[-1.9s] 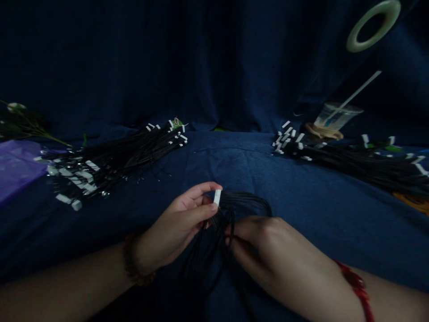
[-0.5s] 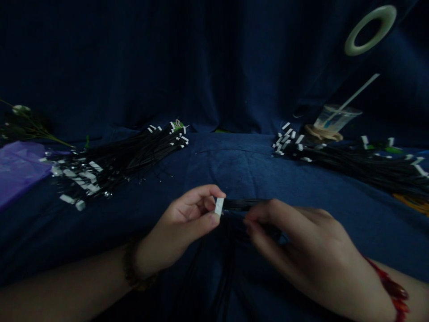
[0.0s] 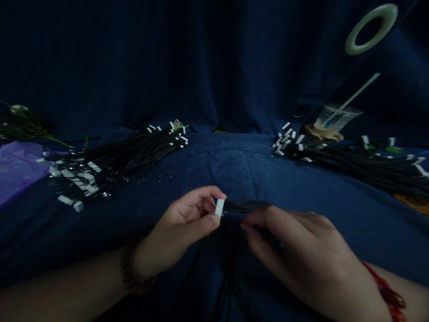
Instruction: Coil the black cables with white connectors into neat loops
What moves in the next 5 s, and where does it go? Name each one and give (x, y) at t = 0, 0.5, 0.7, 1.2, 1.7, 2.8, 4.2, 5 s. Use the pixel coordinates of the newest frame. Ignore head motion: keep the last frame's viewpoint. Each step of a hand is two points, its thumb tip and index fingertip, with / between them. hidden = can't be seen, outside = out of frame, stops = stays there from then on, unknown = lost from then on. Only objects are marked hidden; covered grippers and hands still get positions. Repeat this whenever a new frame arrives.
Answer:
black cable bundle with white connectors: (231, 210) (232, 210) (233, 213) (227, 198) (224, 204) (225, 202) (234, 217) (222, 203)
left hand: (219, 218)/(222, 196) (220, 217)/(224, 197) (222, 220)/(227, 201) (219, 201)/(220, 186) (219, 203)/(218, 186) (216, 202)/(216, 184) (225, 221)/(230, 203) (217, 199)/(216, 184)
right hand: (252, 232)/(249, 235) (253, 232)/(249, 233) (252, 233)/(247, 235) (257, 222)/(253, 219) (234, 233)/(228, 248) (280, 175)/(281, 192) (248, 227)/(245, 239) (262, 259)/(249, 269)

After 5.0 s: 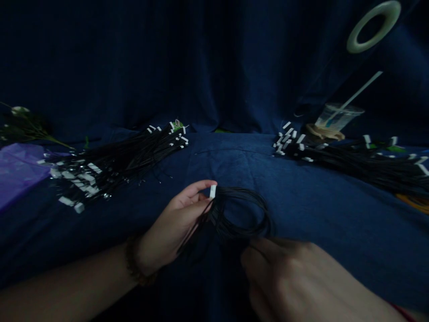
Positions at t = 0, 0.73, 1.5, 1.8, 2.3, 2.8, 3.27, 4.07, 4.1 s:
black cable bundle with white connectors: (223, 205) (224, 204) (225, 197) (225, 202) (226, 208) (234, 218) (233, 215) (229, 204) (229, 204)
left hand: (218, 201)/(217, 185) (217, 200)/(217, 185) (217, 203)/(216, 185) (216, 208)/(216, 188) (218, 216)/(219, 194) (225, 225)/(230, 205) (227, 219)/(230, 202) (220, 205)/(220, 189) (221, 204)/(220, 189)
right hand: (263, 261)/(250, 271) (236, 228)/(226, 226) (286, 183)/(269, 202) (257, 230)/(256, 235) (256, 231)/(251, 235) (254, 233)/(245, 235) (246, 225)/(236, 223) (231, 233)/(233, 249) (232, 233)/(233, 249)

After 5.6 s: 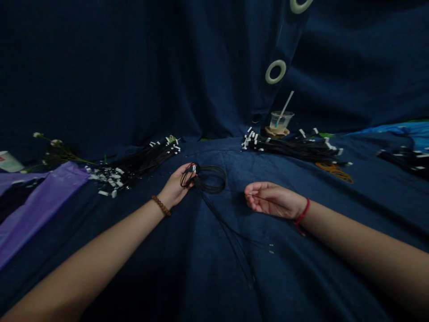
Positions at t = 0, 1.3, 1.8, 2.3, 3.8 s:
black cable bundle with white connectors: (202, 177) (208, 182) (207, 182) (207, 181) (211, 185)
left hand: (199, 175)/(197, 165) (202, 191)/(201, 179) (203, 190)/(204, 180) (202, 190)/(202, 179) (206, 192)/(208, 183)
right hand: (250, 193)/(247, 194) (229, 188)/(213, 182) (228, 184)/(220, 188) (226, 185)/(218, 184) (218, 187)/(220, 198)

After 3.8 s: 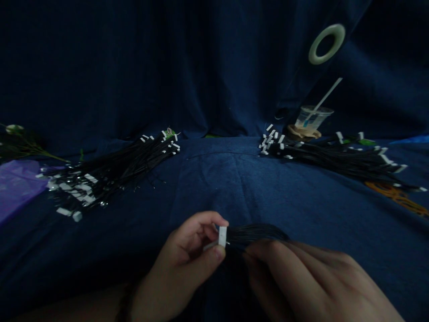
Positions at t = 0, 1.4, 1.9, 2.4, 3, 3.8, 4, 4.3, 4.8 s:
black cable bundle with white connectors: (235, 236) (237, 244) (234, 243) (217, 212) (224, 219) (222, 214) (225, 221) (231, 229) (234, 232)
left hand: (224, 246)/(226, 224) (229, 258)/(230, 236) (230, 248)/(231, 228) unknown
right hand: (259, 262)/(260, 279) (259, 269)/(248, 272) (251, 261)/(240, 258) (259, 265)/(247, 278) (224, 261)/(218, 267) unknown

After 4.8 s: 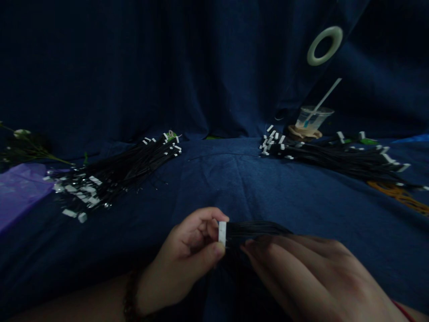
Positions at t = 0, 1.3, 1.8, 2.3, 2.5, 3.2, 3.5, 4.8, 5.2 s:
black cable bundle with white connectors: (235, 232) (236, 237) (237, 239) (220, 216) (222, 216) (219, 215) (224, 217) (238, 239) (237, 239)
left hand: (225, 245)/(229, 221) (227, 247)/(231, 225) (230, 248)/(234, 228) (216, 211)/(214, 198) (218, 213)/(215, 198) (215, 212)/(211, 195) (218, 218)/(214, 200) (226, 253)/(230, 229) (230, 250)/(233, 229)

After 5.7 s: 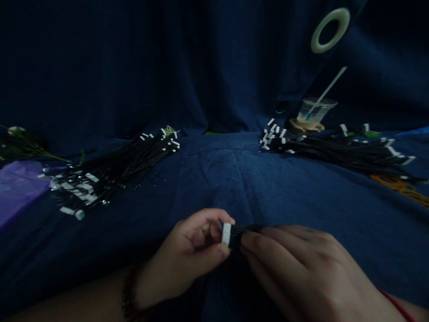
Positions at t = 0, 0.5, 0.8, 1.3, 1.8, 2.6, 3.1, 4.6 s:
black cable bundle with white connectors: (236, 236) (220, 210) (220, 210) (218, 206) (217, 208) (229, 226) (232, 231) (210, 203)
left hand: (231, 247)/(233, 225) (216, 207)/(211, 191) (214, 207)/(209, 191) (210, 205)/(208, 189) (210, 208)/(205, 189) (219, 238)/(220, 213) (221, 246)/(223, 219) (205, 199)/(200, 184)
right hand: (255, 249)/(242, 258) (281, 272)/(266, 290) (240, 258)/(216, 252) (253, 280)/(237, 264) (361, 134)/(340, 131) (269, 253)/(260, 259) (285, 250)/(256, 258) (344, 192)/(313, 193)

